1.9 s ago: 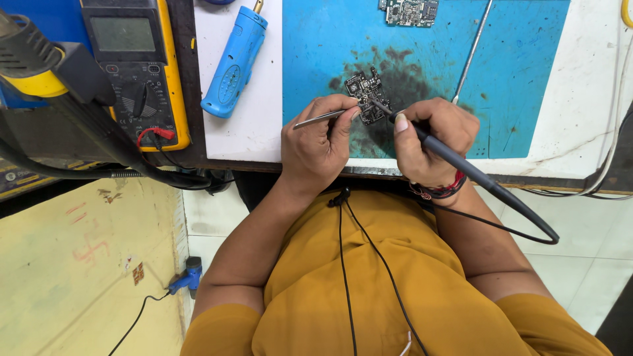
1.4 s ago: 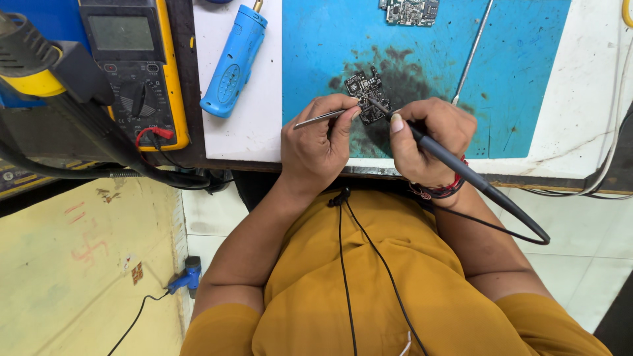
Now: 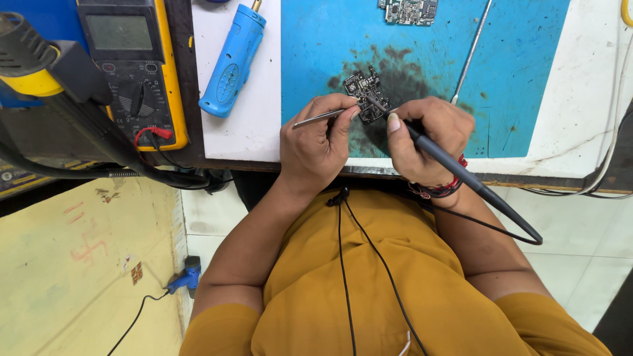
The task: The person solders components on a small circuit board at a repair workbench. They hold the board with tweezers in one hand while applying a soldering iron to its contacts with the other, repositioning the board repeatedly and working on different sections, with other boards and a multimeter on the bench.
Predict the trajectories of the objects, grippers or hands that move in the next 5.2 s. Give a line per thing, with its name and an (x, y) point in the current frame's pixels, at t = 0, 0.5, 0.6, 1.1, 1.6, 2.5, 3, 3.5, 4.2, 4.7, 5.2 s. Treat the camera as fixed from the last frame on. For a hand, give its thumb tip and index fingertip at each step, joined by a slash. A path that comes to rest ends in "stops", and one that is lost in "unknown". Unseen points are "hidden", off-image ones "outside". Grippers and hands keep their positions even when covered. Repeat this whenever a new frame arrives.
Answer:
grey soldering iron: (444, 158) (448, 156) (447, 157) (447, 157) (411, 132) (444, 143) (449, 153) stops
metal tweezers: (326, 116) (323, 114) (327, 114) (329, 117) (329, 119) (298, 98) (314, 101) stops
left hand: (355, 107)/(350, 103) (353, 104)/(347, 96) (354, 104)/(349, 96) (356, 105)/(351, 97) (353, 107)/(348, 100) (337, 94)/(334, 87) (343, 94)/(340, 88) stops
right hand: (396, 113)/(402, 117) (401, 112)/(407, 117) (399, 113)/(406, 116) (398, 113)/(404, 117) (375, 110)/(395, 84) (403, 101)/(411, 88) (390, 113)/(396, 113) stops

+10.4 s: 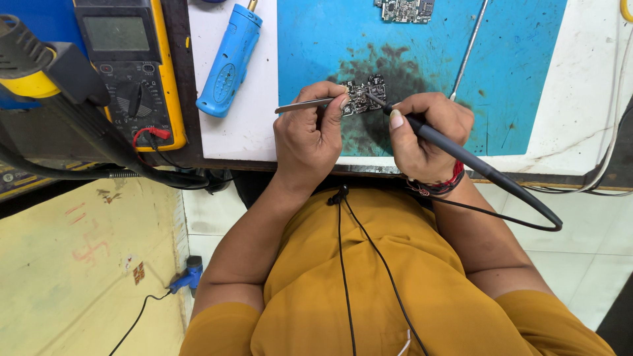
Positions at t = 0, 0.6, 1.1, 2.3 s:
grey soldering iron: (452, 149) (391, 114) (377, 117) (457, 148)
metal tweezers: (315, 103) (315, 103) (314, 103) (303, 95)
right hand: (397, 108)/(402, 112) (372, 104)/(378, 79) (370, 106)/(360, 80) (398, 110)/(399, 109)

